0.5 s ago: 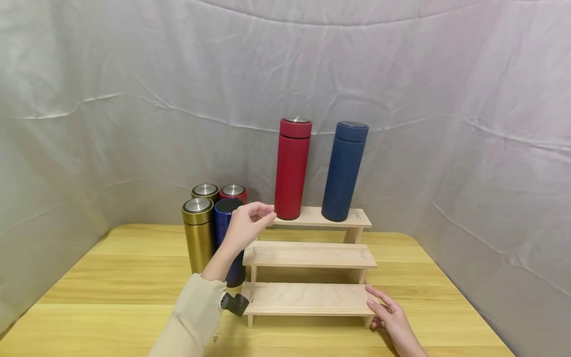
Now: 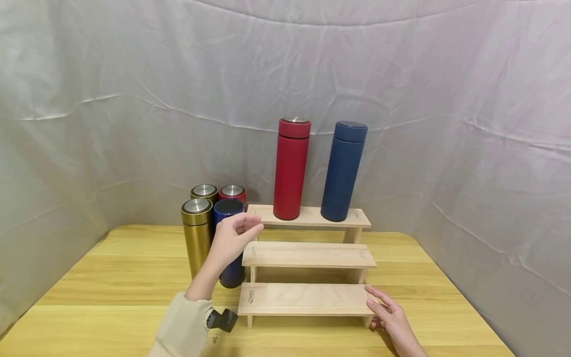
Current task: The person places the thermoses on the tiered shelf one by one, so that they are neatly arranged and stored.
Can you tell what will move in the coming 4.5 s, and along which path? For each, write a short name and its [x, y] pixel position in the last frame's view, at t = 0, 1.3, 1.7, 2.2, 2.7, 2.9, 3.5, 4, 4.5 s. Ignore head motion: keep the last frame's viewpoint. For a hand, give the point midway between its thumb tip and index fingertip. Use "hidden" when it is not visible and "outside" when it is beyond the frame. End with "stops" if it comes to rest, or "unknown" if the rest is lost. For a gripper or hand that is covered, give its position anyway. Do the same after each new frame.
gold thermos: [200, 243] [200, 243] [200, 243] [200, 243] [200, 243] [200, 244] [200, 245] [192, 243] [185, 241]
left hand: [263, 224] [214, 222] [202, 223] [192, 222] [198, 227] [202, 232] [205, 237] [197, 235] [191, 235]

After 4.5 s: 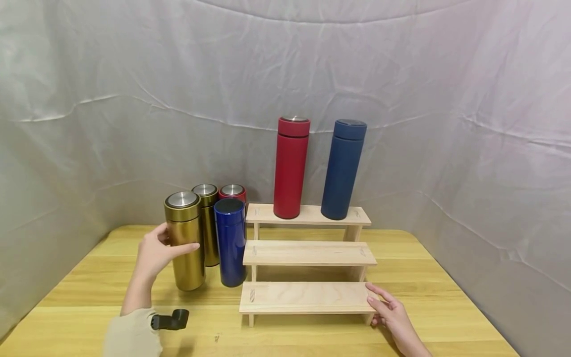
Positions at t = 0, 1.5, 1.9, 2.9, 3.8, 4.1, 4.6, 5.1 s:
gold thermos: [186, 241] [208, 244] [229, 241] [265, 229] [314, 212] [328, 209] [339, 210] [346, 211]
left hand: [192, 235] [212, 237] [232, 233] [270, 220] [319, 203] [332, 199] [343, 200] [348, 200]

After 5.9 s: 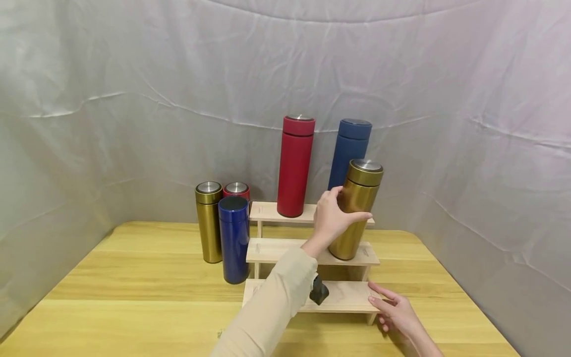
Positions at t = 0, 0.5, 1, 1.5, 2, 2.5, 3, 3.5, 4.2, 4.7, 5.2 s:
left hand: [357, 199] [355, 201] [347, 203] [328, 214] [312, 224] [289, 223] [255, 215] [220, 212] [217, 219] [225, 228] [232, 232]

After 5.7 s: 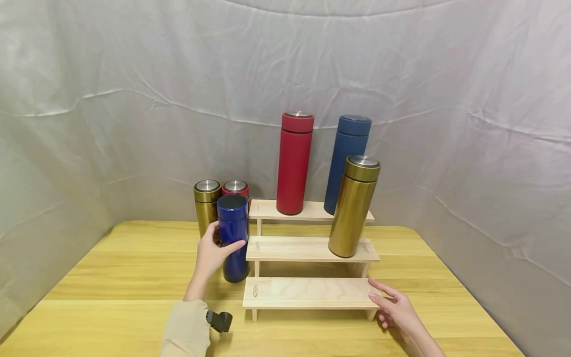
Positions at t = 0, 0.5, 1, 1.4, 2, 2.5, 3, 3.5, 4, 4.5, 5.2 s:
glossy royal blue thermos: [234, 239] [233, 240] [228, 237] [226, 227] [230, 213] [243, 207] [265, 207] [288, 207] [298, 207] stops
left hand: [235, 230] [234, 231] [230, 227] [229, 219] [235, 205] [248, 196] [269, 196] [292, 195] [302, 195] [303, 195] [299, 198]

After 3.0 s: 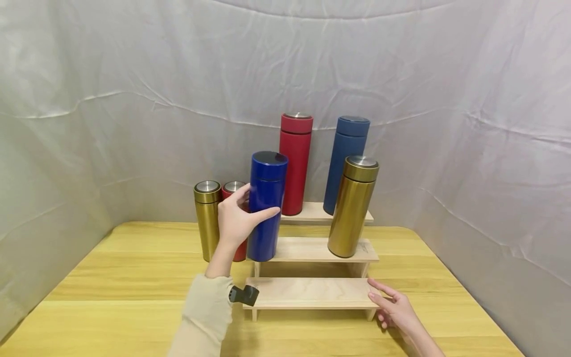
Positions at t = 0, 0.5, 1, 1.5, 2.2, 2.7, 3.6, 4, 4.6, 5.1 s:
glossy royal blue thermos: [265, 207] [288, 207] [298, 207] stops
left hand: [269, 196] [291, 195] [301, 195] [302, 195] [298, 198] [293, 203] [261, 217] [242, 219] [215, 215] [203, 213]

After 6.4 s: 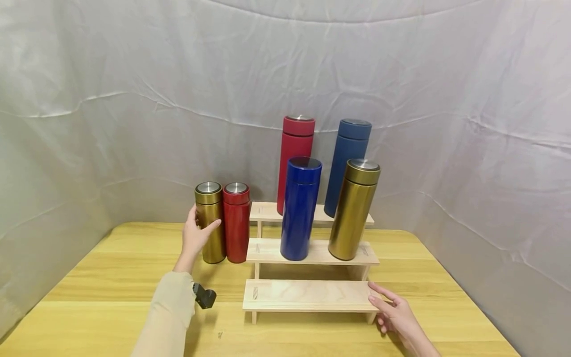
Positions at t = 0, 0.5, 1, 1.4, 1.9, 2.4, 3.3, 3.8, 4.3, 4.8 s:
gold thermos: [211, 223] [210, 224] [209, 226] [209, 227] [203, 228] [206, 232] [216, 232] [242, 238] [272, 243] [307, 246]
left hand: [209, 211] [207, 213] [210, 219] [210, 219] [206, 216] [208, 218] [220, 219] [245, 227] [276, 233] [311, 237]

